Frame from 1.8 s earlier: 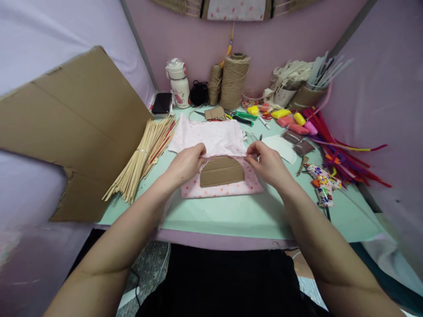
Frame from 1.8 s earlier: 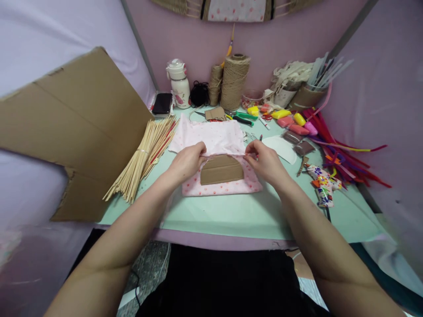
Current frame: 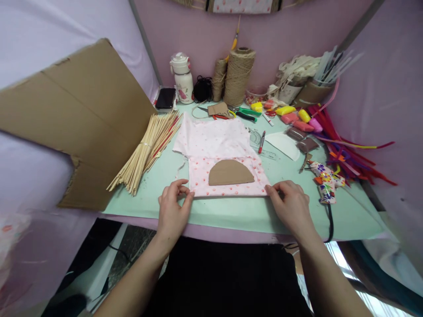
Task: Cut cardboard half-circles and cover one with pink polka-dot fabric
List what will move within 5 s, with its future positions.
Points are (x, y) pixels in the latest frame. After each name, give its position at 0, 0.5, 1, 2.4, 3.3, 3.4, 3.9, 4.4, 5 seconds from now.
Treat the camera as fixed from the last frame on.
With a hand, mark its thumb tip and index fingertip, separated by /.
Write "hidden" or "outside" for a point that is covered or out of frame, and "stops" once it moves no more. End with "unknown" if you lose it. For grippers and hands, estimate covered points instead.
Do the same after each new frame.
cardboard half-circle: (231, 173) (228, 176) (226, 184) (224, 182) (226, 185) stops
left hand: (191, 192)/(188, 184) (227, 227)/(227, 199) (225, 233)/(223, 207) (216, 224)/(217, 209) (190, 203)/(187, 199) (190, 199)/(186, 200) (189, 199)/(188, 201) (188, 203)/(187, 198) (205, 163)/(207, 152)
right hand: (268, 186)/(270, 195) (238, 187)/(231, 174) (232, 197)/(224, 185) (231, 193)/(225, 185) (256, 183)/(259, 177) (263, 184)/(269, 185) (270, 186)/(275, 195) (272, 190)/(276, 193) (235, 160)/(231, 152)

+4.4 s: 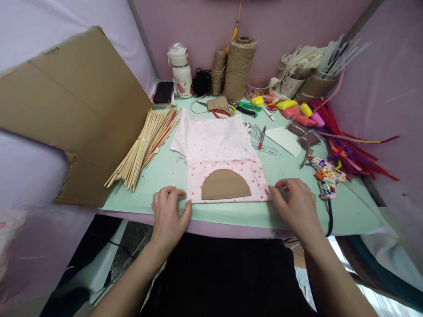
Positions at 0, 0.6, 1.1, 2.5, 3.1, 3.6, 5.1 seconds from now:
pink polka-dot fabric: (219, 158) (216, 144) stops
cardboard half-circle: (225, 185) (225, 185) (223, 167) (223, 162) (222, 165) (223, 167) (221, 168)
left hand: (187, 198)/(185, 194) (204, 158)/(206, 147) (205, 172)/(207, 168) (214, 140)/(217, 136) (213, 140)/(216, 135) (212, 149)/(212, 150) (204, 179)/(208, 166)
right hand: (272, 185)/(275, 188) (235, 155)/(230, 147) (224, 169)/(233, 161) (221, 179)/(219, 183) (211, 181)/(212, 160) (211, 182)/(211, 163) (232, 177)/(225, 166)

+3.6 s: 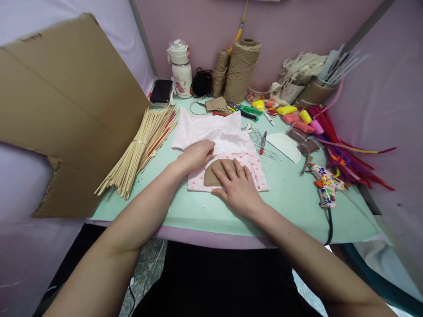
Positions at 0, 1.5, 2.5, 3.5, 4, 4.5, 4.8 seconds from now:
left hand: (213, 154)/(213, 155) (205, 186)/(209, 172) (237, 200)/(230, 174) (192, 183)/(189, 188) (190, 181)/(188, 183) (197, 158)/(198, 150) (198, 160)/(193, 161)
right hand: (212, 189)/(212, 168) (235, 184)/(227, 172) (235, 184)/(227, 171) (265, 179)/(268, 182) (264, 178)/(268, 180) (249, 158)/(251, 148) (252, 157)/(256, 159)

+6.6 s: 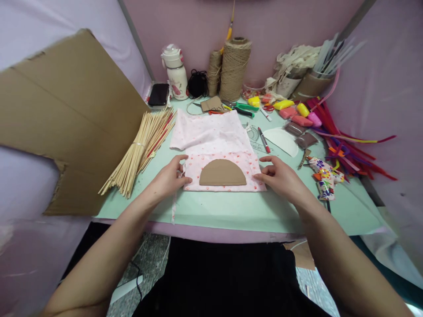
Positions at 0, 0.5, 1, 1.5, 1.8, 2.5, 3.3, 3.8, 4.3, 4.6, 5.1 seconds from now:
left hand: (191, 179)/(187, 158) (189, 187)/(185, 165) (207, 205)/(212, 191) (206, 206)/(212, 194) (205, 205)/(212, 197) (206, 206)/(212, 196) (206, 201)/(213, 190) (218, 189)/(225, 183) stops
right hand: (254, 175)/(259, 164) (257, 184)/(260, 173) (235, 188)/(232, 172) (233, 183)/(229, 171) (226, 191)/(227, 170) (228, 189)/(228, 170) (228, 190)/(228, 170) (232, 188)/(229, 170) (239, 183)/(231, 172) stops

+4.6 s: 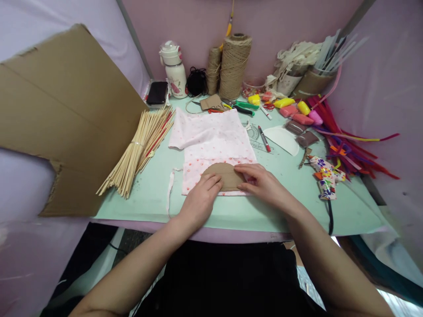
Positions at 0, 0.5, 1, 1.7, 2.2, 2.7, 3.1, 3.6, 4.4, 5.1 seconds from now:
pink polka-dot fabric: (213, 151) (213, 151) (213, 151) (213, 151) (213, 151) (213, 152) (214, 152) (214, 152) (214, 159) (210, 160)
cardboard half-circle: (223, 177) (223, 177) (223, 178) (221, 177) (223, 178) (224, 176) (223, 175) (222, 174) (215, 191) (214, 193)
left hand: (215, 189)/(224, 183) (215, 188)/(224, 182) (217, 189)/(224, 183) (221, 188)/(225, 184) (227, 195)/(227, 183) (224, 185)/(226, 177) (216, 181)/(225, 173) (217, 183)/(226, 172) (209, 196)/(219, 188) (210, 198)/(220, 189)
right hand: (240, 183)/(232, 171) (240, 183)/(232, 170) (239, 183)/(232, 171) (241, 182)/(233, 182) (256, 191)/(242, 184) (252, 179)/(247, 180) (267, 194)/(264, 203) (246, 188)/(245, 190) (274, 162)/(273, 161) (230, 105)/(233, 100)

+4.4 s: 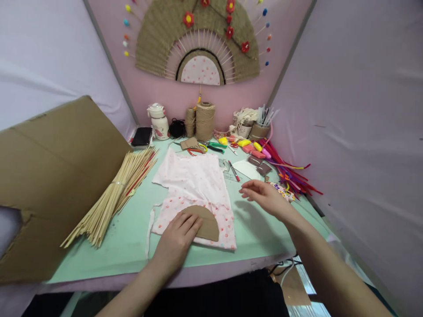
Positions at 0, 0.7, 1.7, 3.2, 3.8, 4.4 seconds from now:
pink polka-dot fabric: (195, 193) (191, 194) (191, 194) (190, 206) (191, 200) (190, 201)
cardboard half-circle: (197, 224) (197, 226) (197, 226) (166, 232) (165, 228) (165, 228)
red and yellow scissors: (192, 148) (192, 148) (192, 148) (255, 281) (243, 270) (247, 275)
small cardboard scrap: (189, 143) (189, 143) (230, 144) (228, 155) stops
left hand: (192, 230)/(201, 220) (192, 232)/(201, 221) (192, 232)/(200, 222) (151, 239)/(173, 229) (200, 255)/(202, 235) (209, 264)/(202, 239)
right hand: (241, 191)/(241, 190) (206, 146)/(208, 142) (221, 137)/(226, 135) (260, 284)/(250, 290) (233, 270)/(243, 287) (233, 279)/(248, 290)

